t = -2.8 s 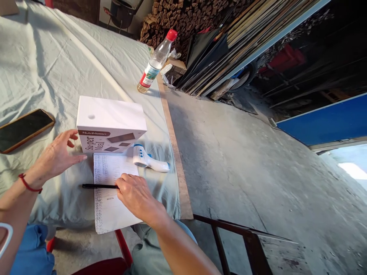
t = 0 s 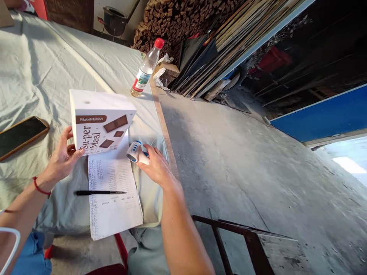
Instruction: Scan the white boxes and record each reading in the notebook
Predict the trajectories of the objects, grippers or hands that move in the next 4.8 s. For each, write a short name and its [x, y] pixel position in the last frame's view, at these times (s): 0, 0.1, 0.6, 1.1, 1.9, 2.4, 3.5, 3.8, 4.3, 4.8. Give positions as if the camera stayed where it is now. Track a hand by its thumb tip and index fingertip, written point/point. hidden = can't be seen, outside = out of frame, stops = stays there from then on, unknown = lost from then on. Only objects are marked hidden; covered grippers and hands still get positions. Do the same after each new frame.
black pen: [100, 192] [100, 192] [102, 190] [123, 188] [121, 189] [121, 190] [124, 189] [108, 186] [101, 196] [101, 196]
white and blue infrared thermometer: [140, 155] [140, 156] [140, 160] [140, 160] [140, 160] [140, 160] [140, 160] [140, 160] [139, 155] [118, 154]
left hand: [85, 148]/[78, 129] [86, 149]/[80, 131] [80, 160]/[75, 161] [92, 183]/[96, 179] [92, 183]/[94, 180] [92, 183]/[94, 180] [93, 183]/[96, 178] [81, 167]/[77, 164] [86, 153]/[84, 136] [81, 139]/[78, 149]
right hand: [139, 162]/[141, 146] [139, 164]/[141, 148] [122, 195]/[122, 199] [105, 183]/[107, 185] [105, 183]/[108, 188] [106, 184]/[109, 188] [109, 182]/[111, 187] [126, 187]/[121, 189] [136, 169]/[138, 159] [114, 163]/[116, 165]

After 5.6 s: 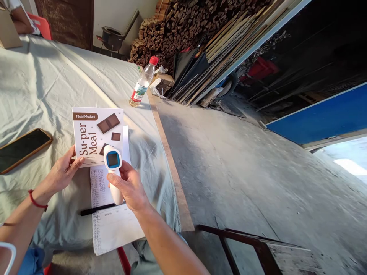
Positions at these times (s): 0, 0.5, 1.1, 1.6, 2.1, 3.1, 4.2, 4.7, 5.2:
black pen: [104, 207] [104, 207] [104, 207] [106, 208] [126, 204] [124, 206] [126, 204] [130, 204] [107, 199]
white Super Meal box: [98, 137] [98, 136] [103, 136] [107, 145] [107, 145] [107, 145] [107, 145] [107, 145] [107, 142]
white and blue infrared thermometer: [114, 170] [121, 168] [139, 169] [137, 173] stops
left hand: [87, 156]/[89, 152] [88, 155]/[90, 149] [89, 160]/[83, 141] [85, 174]/[73, 179] [94, 194]/[96, 187] stops
right hand: [107, 174]/[109, 166] [112, 175]/[115, 160] [142, 178]/[139, 166] [123, 205]/[123, 211] [109, 197]/[108, 198] [109, 196]/[108, 200] [111, 195]/[111, 200] [113, 194]/[114, 198] [128, 198]/[125, 203]

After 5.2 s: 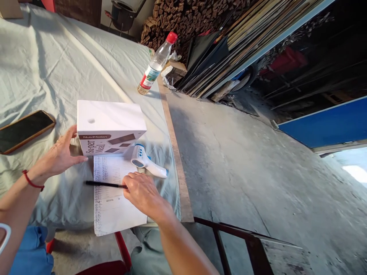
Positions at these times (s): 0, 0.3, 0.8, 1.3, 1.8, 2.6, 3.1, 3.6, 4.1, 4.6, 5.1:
black pen: [109, 185] [109, 180] [109, 180] [109, 180] [109, 180] [109, 180] [109, 180] [147, 184] [130, 191] stops
white Super Meal box: [113, 126] [113, 124] [108, 119] [106, 120] [106, 119] [107, 119] [112, 127] stops
white and blue infrared thermometer: [147, 162] [147, 162] [154, 145] [128, 153] [123, 156] [143, 159] [146, 160] stops
right hand: [129, 185]/[126, 191] [139, 172]/[139, 163] [151, 154]/[155, 147] [121, 164]/[120, 168] [116, 165]/[117, 170] [143, 171]/[140, 157] [128, 177]/[126, 176] [125, 184]/[126, 185] [110, 185]/[114, 188] stops

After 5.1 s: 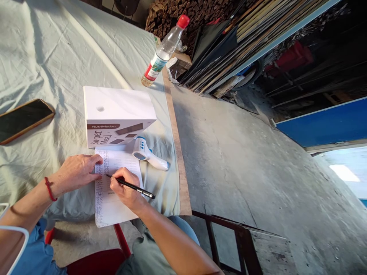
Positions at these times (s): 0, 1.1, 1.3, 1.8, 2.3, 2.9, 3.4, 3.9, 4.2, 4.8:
black pen: [131, 186] [134, 185] [141, 186] [111, 184] [112, 183] [112, 183] [112, 183] [112, 183] [112, 183] [137, 182]
white Super Meal box: [118, 119] [118, 119] [118, 119] [118, 119] [113, 111] [107, 110] [108, 110] [113, 114] [115, 115] [119, 115]
white and blue infrared thermometer: [148, 154] [148, 154] [148, 154] [148, 154] [148, 147] [126, 149] [134, 155] [142, 157] [146, 152] [150, 159]
left hand: [98, 174]/[98, 166] [98, 175]/[99, 166] [98, 175]/[98, 168] [88, 145]/[83, 126] [98, 135]/[93, 120] [94, 131]/[95, 129] [97, 133]/[95, 128] unknown
right hand: [113, 178]/[115, 183] [116, 177]/[118, 183] [122, 176]/[122, 180] [130, 183]/[127, 188] [144, 156]/[146, 148] [119, 154]/[122, 157] [123, 160]/[123, 160] [142, 168]/[140, 154] [137, 170]/[136, 162] [120, 179]/[118, 178]

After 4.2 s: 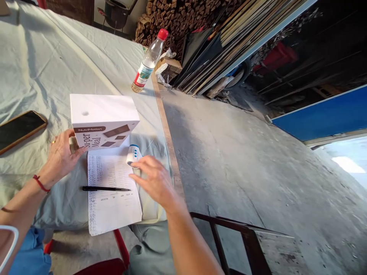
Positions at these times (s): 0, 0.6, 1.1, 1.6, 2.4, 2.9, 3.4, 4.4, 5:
black pen: [106, 189] [128, 186] [123, 193] [124, 193] [126, 193] [125, 194] [125, 194] [126, 195] [128, 193]
left hand: [83, 146]/[77, 136] [91, 180]/[93, 176] [91, 183]/[93, 177] stops
right hand: [129, 175]/[128, 167] [111, 185]/[110, 184] [105, 186]/[105, 191] [106, 186]/[106, 190] [106, 186]/[107, 190] stops

